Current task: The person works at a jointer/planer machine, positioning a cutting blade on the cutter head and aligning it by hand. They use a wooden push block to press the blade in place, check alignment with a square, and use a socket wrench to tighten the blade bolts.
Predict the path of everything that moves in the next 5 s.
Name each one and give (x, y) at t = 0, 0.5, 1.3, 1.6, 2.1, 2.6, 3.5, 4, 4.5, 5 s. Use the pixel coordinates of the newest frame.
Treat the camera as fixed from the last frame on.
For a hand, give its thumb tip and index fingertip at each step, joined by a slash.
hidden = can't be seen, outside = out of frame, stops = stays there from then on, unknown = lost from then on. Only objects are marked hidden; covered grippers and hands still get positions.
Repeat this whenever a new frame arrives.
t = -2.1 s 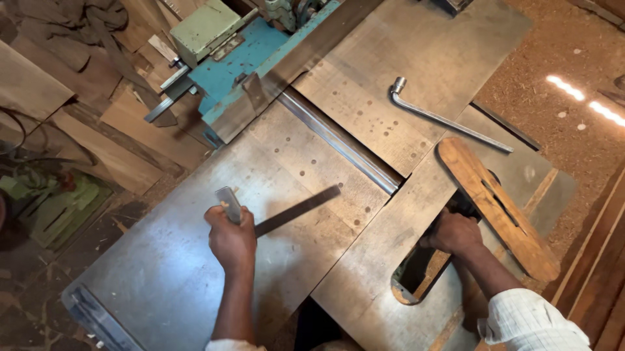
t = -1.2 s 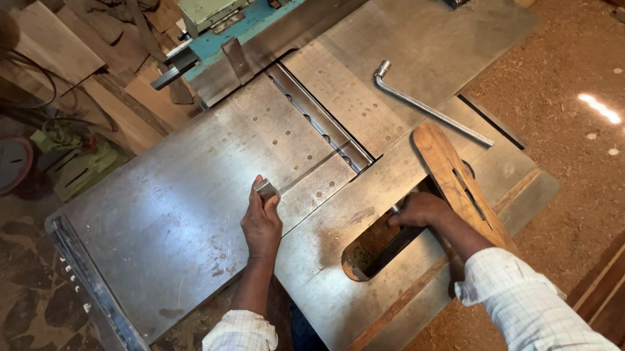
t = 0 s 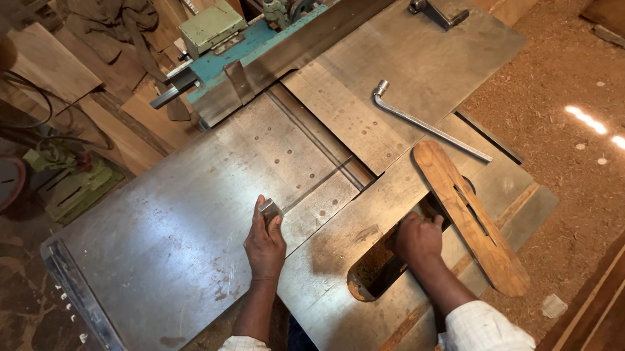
steel try square: (294, 204) (293, 204) (228, 125) (229, 123) (229, 123) (229, 122) (222, 224) (231, 188) stops
slotted wooden plate with rounded ends: (470, 215) (470, 215) (470, 215) (470, 215) (470, 215) (470, 215) (470, 215) (470, 215) (471, 208) (401, 121)
left hand: (276, 216)/(258, 197) (279, 217)/(273, 215) (216, 136)/(208, 136) (216, 136)/(207, 137) (218, 136)/(210, 138) (218, 136)/(209, 138) (204, 241)/(150, 235) (259, 134)/(262, 117) (277, 109)/(284, 92) (283, 115)/(286, 98)
right hand: (399, 229)/(415, 219) (397, 242)/(406, 216) (397, 248)/(407, 222) (401, 242)/(424, 231) (399, 250)/(413, 227) (388, 244)/(422, 229) (393, 241)/(406, 213) (404, 250)/(428, 228) (461, 241)/(505, 221) (394, 143)/(420, 108)

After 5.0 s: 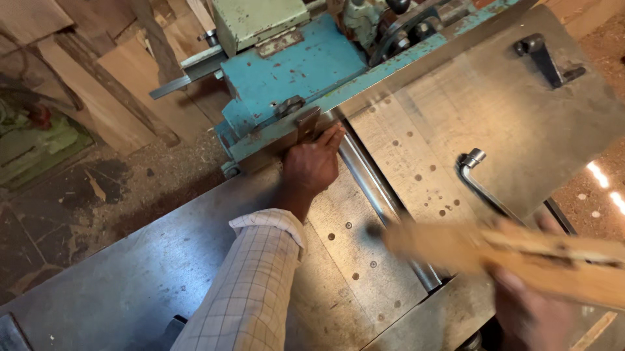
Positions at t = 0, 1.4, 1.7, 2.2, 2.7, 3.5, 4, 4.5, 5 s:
steel try square: (277, 299) (277, 299) (277, 299) (277, 299) (277, 299) (277, 299) (277, 299) (251, 319) (260, 299)
slotted wooden plate with rounded ends: (537, 261) (526, 301) (522, 301) (504, 279) (500, 276) outside (551, 329) (561, 329) (561, 329)
left hand: (332, 152)/(338, 128) (333, 150)/(341, 125) (330, 153)/(336, 128) (332, 152)/(338, 127) (332, 153)/(338, 126) (327, 154)/(341, 127) (326, 175)/(327, 144) (224, 297)/(171, 305) (222, 281)/(201, 282)
right hand: (505, 270)/(540, 222) (470, 290)/(534, 267) (459, 286)/(517, 260) (441, 260)/(497, 235) (437, 256)/(492, 229) outside (520, 340)/(576, 320) (432, 340)/(471, 298) (436, 329)/(453, 311)

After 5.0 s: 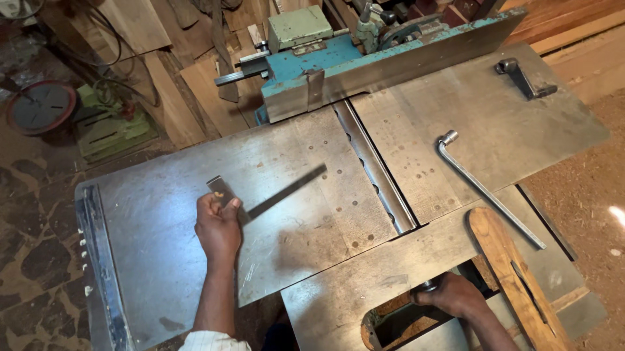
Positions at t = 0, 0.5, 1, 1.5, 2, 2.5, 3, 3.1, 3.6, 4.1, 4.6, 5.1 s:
steel try square: (261, 209) (285, 145) (287, 128) (288, 128) (289, 127) (288, 127) (288, 127) (288, 127) (288, 126) (292, 161) (330, 234) (335, 233)
left hand: (236, 202)/(220, 200) (265, 151)/(256, 142) (272, 136)/(264, 119) (271, 136)/(261, 117) (271, 135)/(261, 115) (271, 135)/(261, 115) (271, 135)/(262, 114) (271, 135)/(262, 115) (271, 136)/(260, 116) (270, 169)/(264, 174) (308, 240)/(305, 241) (309, 240)/(305, 242)
right hand: (415, 303)/(437, 297) (418, 304)/(429, 274) (421, 307)/(442, 289) (411, 306)/(448, 295) (418, 308)/(445, 310) (420, 310)/(441, 298) (419, 308)/(447, 306) (418, 304)/(456, 294) (417, 308)/(433, 294) (417, 305)/(424, 279) (412, 300)/(431, 287) (405, 300)/(442, 284)

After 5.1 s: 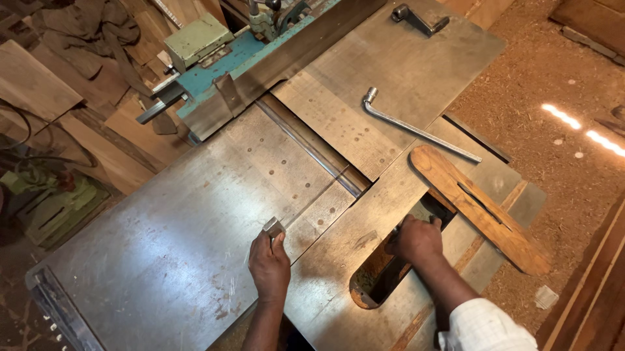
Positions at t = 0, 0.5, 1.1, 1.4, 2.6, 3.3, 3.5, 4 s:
steel try square: (295, 217) (287, 224) (252, 229) stops
slotted wooden plate with rounded ends: (479, 209) (479, 209) (476, 196) (482, 163) (489, 150) (460, 216) (459, 217) (497, 166)
left hand: (280, 234)/(278, 236) (270, 237)/(258, 228) (230, 193)/(214, 196) (261, 129)/(265, 107) (271, 116)/(271, 92) (324, 309)/(318, 292) (371, 303)/(370, 286) (401, 279)/(380, 265)
right hand: (388, 251)/(414, 225) (393, 247)/(404, 233) (464, 214)/(498, 198) (461, 177)/(481, 167) (455, 157)/(477, 125) (443, 236)/(478, 204) (460, 244)/(487, 216) (497, 180)/(508, 169)

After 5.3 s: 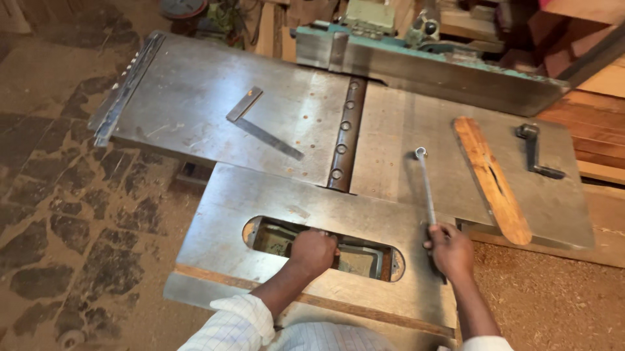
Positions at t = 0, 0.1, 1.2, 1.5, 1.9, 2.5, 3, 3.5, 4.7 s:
L-shaped socket wrench: (430, 203) (433, 213) (373, 203) (358, 222) (342, 234) (312, 225) (283, 192) (285, 176) (288, 164)
left hand: (336, 249)/(329, 250) (336, 250)/(330, 251) (341, 255)/(328, 245) (341, 239)/(328, 230) (333, 182)/(337, 172) (251, 267)/(256, 261) (163, 194)/(201, 189) (175, 141)/(212, 148) (251, 158)/(246, 150)
right hand: (433, 226)/(433, 227) (439, 235)/(432, 237) (396, 241)/(386, 237) (370, 266)/(361, 274) (348, 266)/(337, 279) (290, 217)/(275, 244) (251, 178)/(242, 189) (252, 163)/(250, 175) (232, 142)/(233, 145)

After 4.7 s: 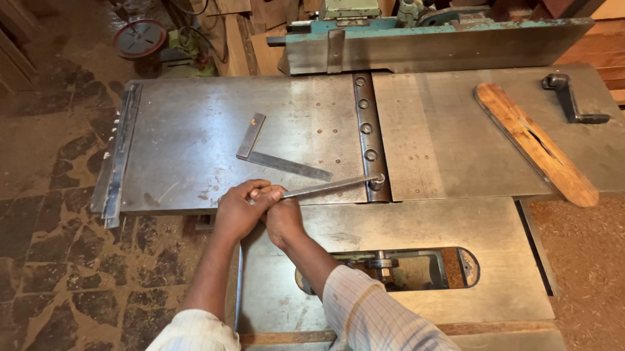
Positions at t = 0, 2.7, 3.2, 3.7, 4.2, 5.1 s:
L-shaped socket wrench: (320, 188) hidden hidden (406, 168) (417, 170) (410, 144)
left hand: (278, 193)/(267, 184) (356, 169)/(358, 170) (359, 169)/(360, 165) (371, 184)/(371, 173) (377, 181)/(372, 166) (369, 156)/(363, 144)

